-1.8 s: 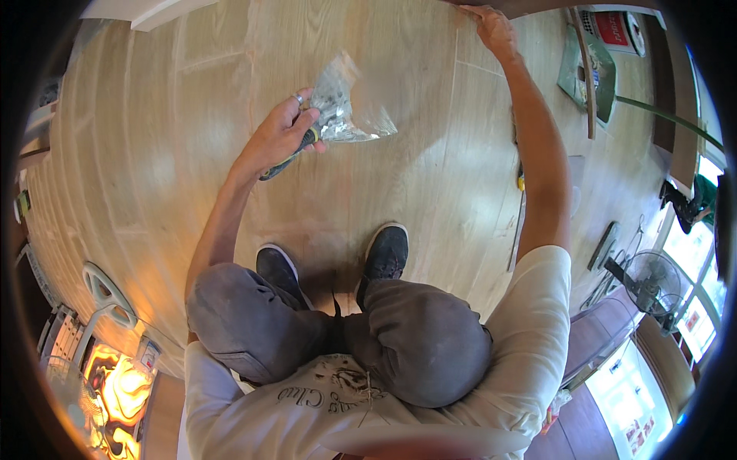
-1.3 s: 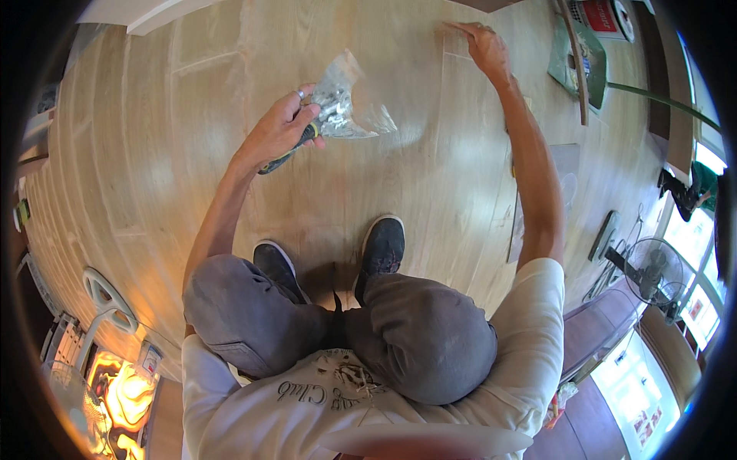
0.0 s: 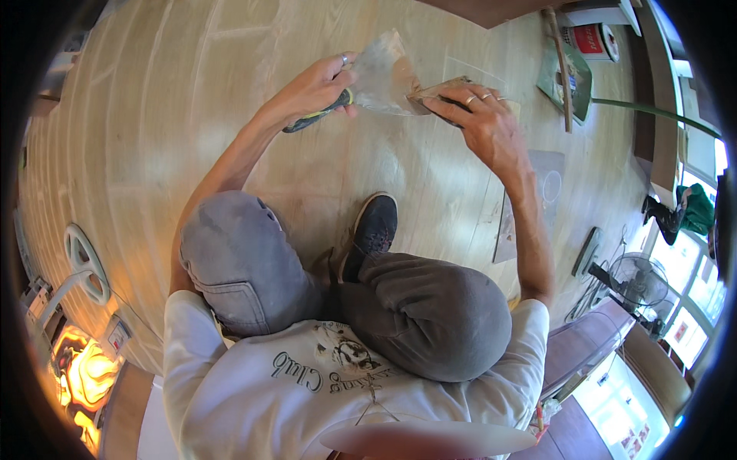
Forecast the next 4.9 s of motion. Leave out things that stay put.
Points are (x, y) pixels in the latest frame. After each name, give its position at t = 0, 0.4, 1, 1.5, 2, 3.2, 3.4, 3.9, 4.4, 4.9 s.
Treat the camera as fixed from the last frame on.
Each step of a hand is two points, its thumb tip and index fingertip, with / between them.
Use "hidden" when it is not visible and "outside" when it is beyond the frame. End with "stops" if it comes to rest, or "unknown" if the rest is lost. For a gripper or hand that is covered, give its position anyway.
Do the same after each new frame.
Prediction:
wide putty knife with black and yellow handle: (363, 90) (353, 87) (351, 97) (352, 96) (351, 94) (353, 97) (350, 99) (358, 99) stops
small flat metal scraper: (442, 99) (463, 58) (460, 55) (458, 64) (465, 65) (463, 71) (450, 76) (459, 79) (432, 105) (458, 65)
left hand: (357, 77)/(359, 63) (346, 72)/(342, 61) (345, 81)/(343, 71) (344, 82)/(345, 73) (346, 81)/(344, 70) (347, 83)/(346, 72) (347, 84)/(345, 73) (352, 83)/(354, 72) (357, 87)/(358, 74) (351, 85)/(350, 72)
right hand: (462, 112)/(436, 101) (470, 63)/(462, 55) (465, 60)/(459, 50) (467, 67)/(455, 57) (467, 77)/(456, 61) (467, 80)/(455, 64) (457, 81)/(446, 68) (461, 81)/(453, 70) (446, 113)/(420, 106) (462, 73)/(450, 62)

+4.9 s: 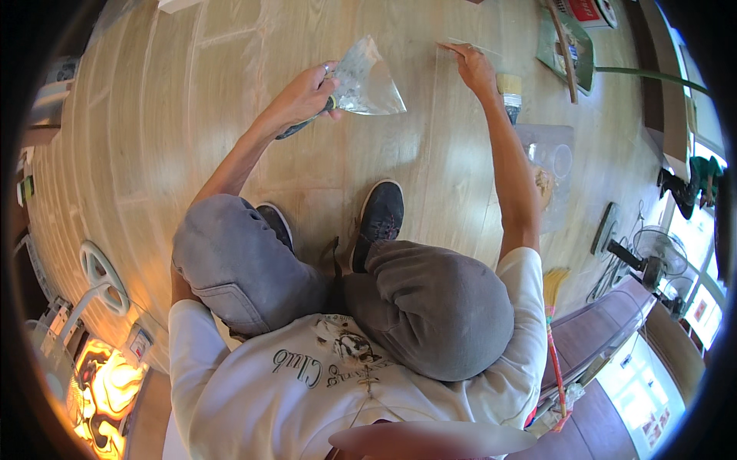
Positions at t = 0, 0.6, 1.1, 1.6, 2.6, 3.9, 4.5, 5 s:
small flat metal scraper: (453, 48) (448, 59) (447, 67) (418, 93) (422, 97) (458, 63) (459, 50) (452, 96)
left hand: (339, 79)/(339, 66) (337, 80)/(338, 67) (336, 79)/(335, 67) (338, 79)/(340, 66) (344, 83)/(355, 70) (336, 78)/(340, 66) stops
right hand: (458, 56)/(444, 45) (457, 65)/(445, 54) (455, 72)/(446, 62) (418, 103)/(410, 79) (440, 106)/(419, 97) (457, 70)/(453, 62) (460, 55)/(457, 48) (453, 102)/(447, 88)

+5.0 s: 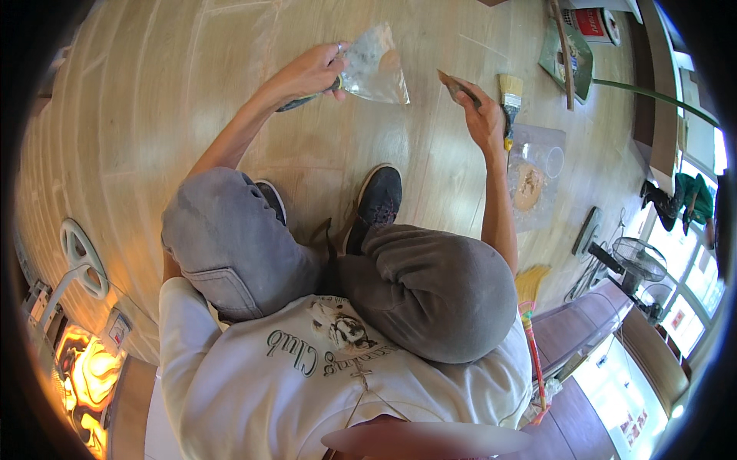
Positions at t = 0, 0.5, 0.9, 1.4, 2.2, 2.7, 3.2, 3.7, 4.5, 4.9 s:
wide putty knife with black and yellow handle: (351, 76) (366, 76) (362, 67) (359, 66) (356, 67) (353, 64) (352, 66) (353, 67) (364, 84) (371, 81)
small flat metal scraper: (456, 87) (414, 100) (459, 79) (447, 88) (450, 113) (445, 110) (443, 127) (450, 104) (463, 120) (441, 114)
left hand: (348, 62)/(349, 50) (365, 66)/(369, 54) (353, 53)/(353, 40) (350, 52)/(350, 41) (351, 52)/(349, 38) (346, 50)/(344, 35) (346, 46)/(361, 42) (347, 49)/(361, 46) (361, 67)/(365, 58) (369, 67)/(369, 52)
right hand: (457, 93)/(451, 79) (429, 108)/(408, 93) (463, 85)/(458, 74) (450, 100)/(443, 85) (459, 117)/(448, 106) (450, 119)/(442, 105) (455, 130)/(442, 121) (453, 115)/(446, 103) (467, 126)/(465, 109) (446, 129)/(439, 106)

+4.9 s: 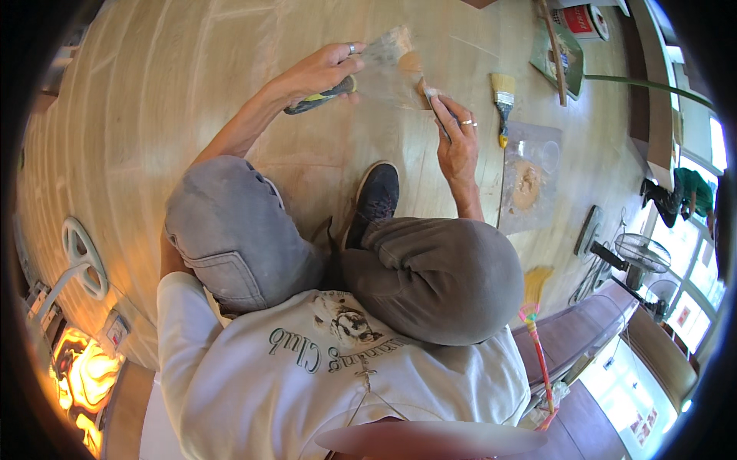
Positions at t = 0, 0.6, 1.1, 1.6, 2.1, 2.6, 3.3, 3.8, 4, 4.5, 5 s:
small flat metal scraper: (434, 108) (445, 122) (440, 131) (442, 135) (436, 138) (420, 164) (442, 112) (458, 145) (462, 110) (462, 86) (440, 140)
left hand: (364, 64)/(364, 53) (358, 60)/(372, 63) (355, 57)/(373, 56) (352, 55)/(369, 54) (355, 54)/(371, 57) (354, 55)/(368, 59) (354, 55)/(366, 56) (364, 63)/(379, 60) (372, 72)/(387, 68) (359, 44)/(373, 42) (368, 50)/(383, 49)
right hand: (440, 123)/(431, 99) (455, 130)/(438, 121) (444, 139)/(434, 127) (446, 143)/(437, 130) (440, 153)/(432, 136) (432, 176)/(421, 157) (452, 119)/(435, 106) (459, 156)/(452, 139) (455, 130)/(453, 105) (466, 93)/(456, 80) (451, 147)/(437, 133)

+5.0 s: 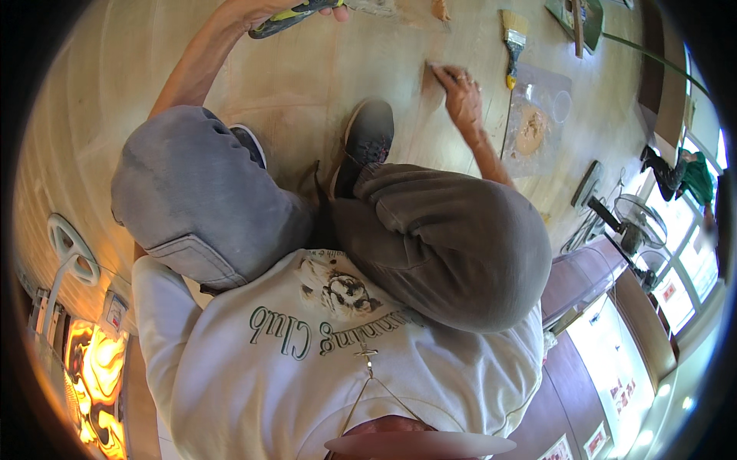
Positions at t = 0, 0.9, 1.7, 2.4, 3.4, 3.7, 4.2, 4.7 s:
wide putty knife with black and yellow handle: (357, 6) outside (339, 5) (328, 2) (322, 2) stops
small flat metal scraper: (440, 75) (459, 43) (441, 25) outside outside outside outside outside
right hand: (453, 84)/(437, 68) (465, 60)/(456, 37) (466, 38)/(439, 23) outside (501, 8)/outside (501, 5)/outside outside outside

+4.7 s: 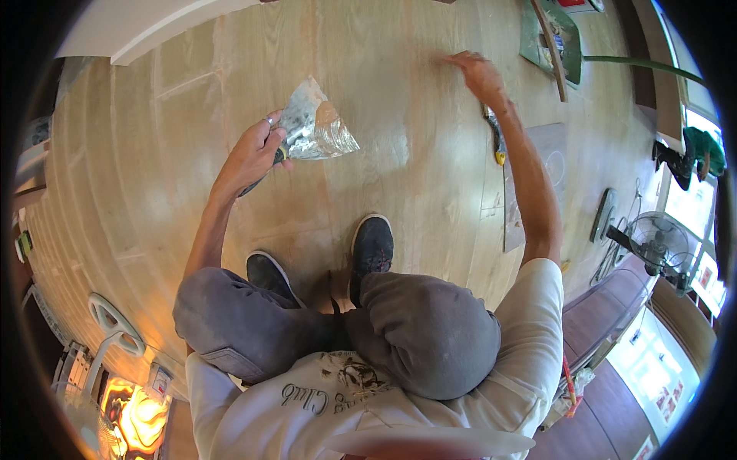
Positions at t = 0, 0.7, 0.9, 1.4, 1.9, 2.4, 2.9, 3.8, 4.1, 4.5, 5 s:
wide putty knife with black and yellow handle: (295, 140) (297, 143) (294, 141) (297, 143) (293, 141) (298, 141) (298, 145) (262, 110) (261, 113) (407, 155) outside
small flat metal scraper: (454, 60) (481, 66) (493, 64) (473, 53) (451, 65) (444, 65) (446, 83) (388, 149) (387, 169) (463, 270) (323, 456)
left hand: (284, 129)/(291, 116) (285, 131)/(289, 120) (285, 130)/(289, 119) (287, 129)/(292, 117) (284, 131)/(290, 118) (289, 131)/(295, 117) (285, 133)/(289, 117) (254, 102)/(262, 84) (265, 95)/(277, 73) (429, 158)/(406, 108) unknown
right hand: (464, 66)/(446, 56) (494, 79)/(479, 62) (502, 76)/(486, 60) (481, 65)/(469, 52) (463, 72)/(446, 59) (461, 69)/(444, 57) (448, 92)/(439, 75) (387, 164)/(383, 140) (386, 175)/(381, 153) (466, 287)/(456, 271) (334, 453)/(329, 444)

